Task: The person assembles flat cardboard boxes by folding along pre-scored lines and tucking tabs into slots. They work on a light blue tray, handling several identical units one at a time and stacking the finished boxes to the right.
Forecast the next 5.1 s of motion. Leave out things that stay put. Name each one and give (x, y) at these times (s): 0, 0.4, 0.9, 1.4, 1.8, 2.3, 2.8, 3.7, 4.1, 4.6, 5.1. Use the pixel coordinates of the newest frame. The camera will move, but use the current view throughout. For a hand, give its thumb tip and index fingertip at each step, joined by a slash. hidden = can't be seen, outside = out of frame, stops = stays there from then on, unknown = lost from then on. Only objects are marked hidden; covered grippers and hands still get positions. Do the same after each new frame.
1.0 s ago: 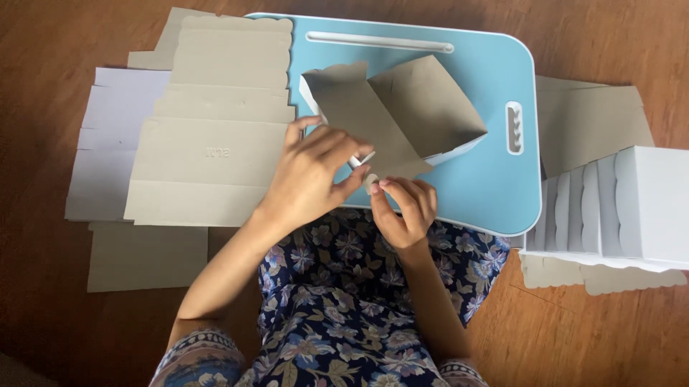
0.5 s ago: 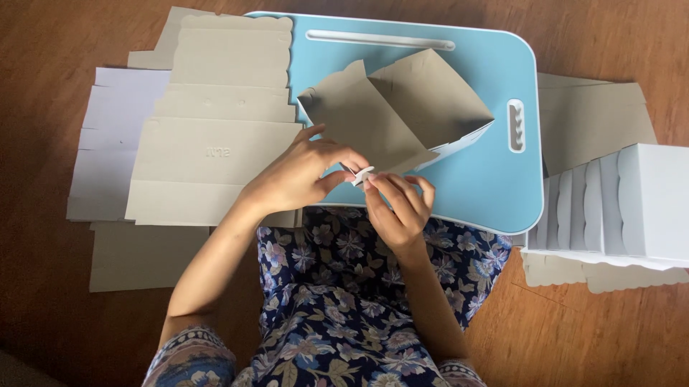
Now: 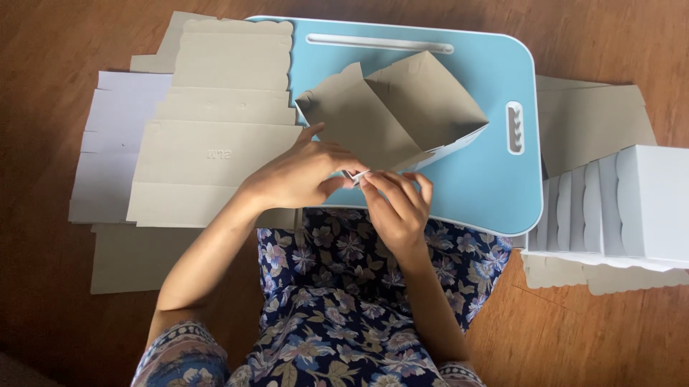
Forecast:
white folding cardboard box with brown interior: (390, 118) (382, 113) (377, 111) (384, 111) (394, 121) (370, 126) (403, 102) (392, 131) (411, 141) (397, 141) (396, 139)
left hand: (353, 184)/(365, 181) (345, 184)/(359, 172) (359, 192)/(367, 177) (348, 173)/(346, 169) (332, 174)/(336, 168) (290, 80)/(303, 77) (326, 59)/(345, 1) (329, 144)/(350, 127) (339, 176)/(351, 149) (350, 171)/(355, 147) (352, 153)/(352, 149)
right hand: (364, 176)/(361, 184) (371, 187)/(368, 169) (373, 181)/(368, 172) (357, 173)/(351, 169) (349, 181)/(347, 176) (459, 111)/(474, 71) (487, 68)/(486, 26) (448, 153)/(435, 137) (456, 173)/(457, 147) (432, 197)/(436, 159) (425, 170)/(434, 153)

